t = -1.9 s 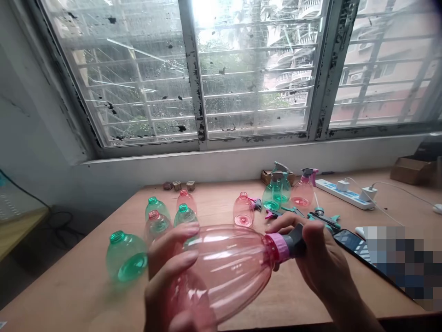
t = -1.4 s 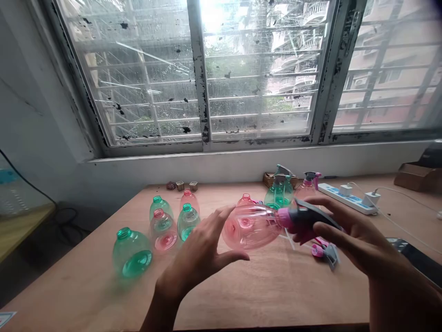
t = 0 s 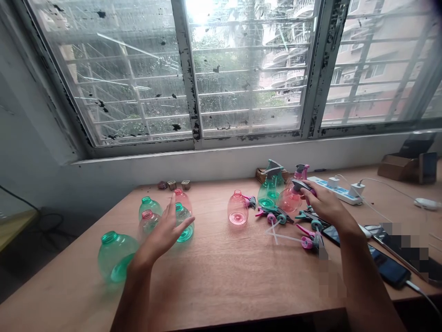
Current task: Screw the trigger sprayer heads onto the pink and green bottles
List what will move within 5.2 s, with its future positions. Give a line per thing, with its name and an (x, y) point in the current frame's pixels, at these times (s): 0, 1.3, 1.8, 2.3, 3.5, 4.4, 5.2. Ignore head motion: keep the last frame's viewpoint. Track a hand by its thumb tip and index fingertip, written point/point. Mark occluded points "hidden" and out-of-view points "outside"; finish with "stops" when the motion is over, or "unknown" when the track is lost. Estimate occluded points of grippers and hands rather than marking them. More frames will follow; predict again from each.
translucent green bottle: (183, 224) (216, 247) (227, 253) (228, 253) (248, 269) (239, 251) (221, 239)
teal and grey trigger sprayer head: hidden hidden hidden (310, 221) (292, 150) (293, 232) (287, 243)
left hand: (193, 214)/(178, 193) (223, 250)/(217, 217) (236, 272)/(225, 252) (237, 271)/(227, 252) (261, 295)/(261, 235) (253, 269)/(246, 214) (234, 264)/(216, 207)
right hand: (302, 188)/(297, 183) (287, 204)/(290, 194) (273, 223)/(267, 222) (281, 223)/(278, 227) (290, 192)/(294, 180) (252, 221)/(281, 172) (255, 255)/(255, 229)

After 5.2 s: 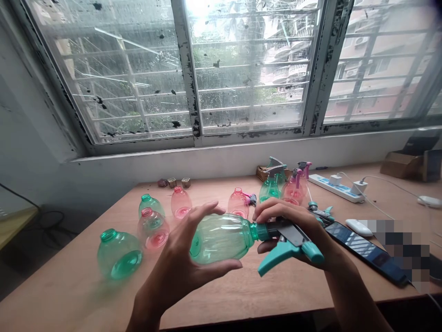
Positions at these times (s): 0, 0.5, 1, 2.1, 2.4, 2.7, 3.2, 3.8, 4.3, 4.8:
translucent green bottle: (221, 239) (221, 237) (227, 223) (229, 233) (225, 242) (225, 247) (222, 238) (222, 221) (226, 227) (228, 223)
teal and grey trigger sprayer head: (290, 242) (303, 251) (327, 253) (348, 251) (344, 263) (354, 279) (350, 274) (326, 253) (333, 243) (333, 235)
left hand: (235, 263)/(216, 205) (238, 267)/(213, 200) (201, 241)/(218, 208) (218, 262)/(181, 197) (224, 288)/(182, 195) unknown
right hand: (256, 254)/(257, 227) (258, 247)/(257, 223) (270, 236)/(277, 213) (279, 243)/(278, 222) (275, 250)/(274, 224) (278, 258)/(275, 227) (277, 259)/(276, 225) (263, 242)/(269, 220) (270, 241)/(277, 216) (268, 234)/(276, 216)

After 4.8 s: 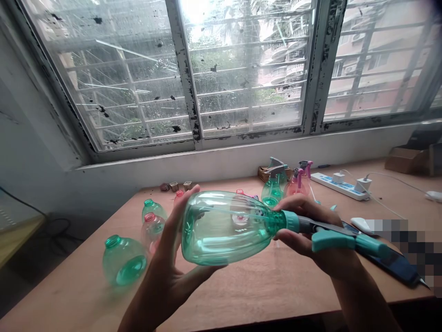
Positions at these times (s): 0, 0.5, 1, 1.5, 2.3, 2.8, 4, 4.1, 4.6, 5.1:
translucent green bottle: (229, 227) (229, 227) (227, 228) (223, 230) (224, 237) (223, 238) (227, 242) (228, 238) (234, 232) (234, 227)
left hand: (217, 254)/(189, 196) (217, 252)/(191, 195) (216, 256)/(187, 198) (211, 251)/(187, 198) (215, 260)/(179, 203) (215, 262)/(175, 207) unknown
right hand: (269, 236)/(277, 217) (275, 234)/(276, 218) (273, 237)/(276, 217) (271, 241)/(274, 219) (271, 244)/(273, 218) (271, 246)/(273, 218) (278, 248)/(279, 223) (275, 244)/(279, 221) (279, 236)/(280, 217) (277, 235)/(282, 214)

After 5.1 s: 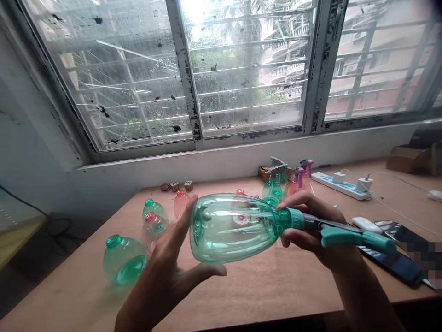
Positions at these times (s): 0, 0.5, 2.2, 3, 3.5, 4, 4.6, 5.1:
translucent green bottle: (235, 227) (235, 228) (230, 227) (231, 228) (231, 230) (232, 234) (234, 234) (235, 237)
left hand: (219, 264)/(193, 202) (208, 250)/(189, 203) unknown

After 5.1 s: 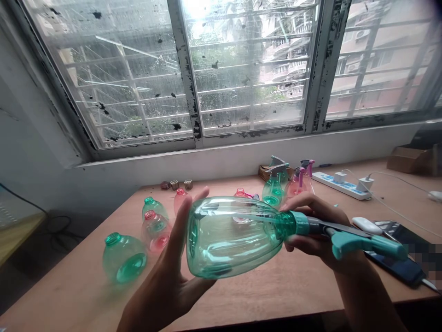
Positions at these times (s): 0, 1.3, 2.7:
left hand: (222, 267)/(185, 202) (228, 297)/(189, 202) (226, 281)/(188, 202)

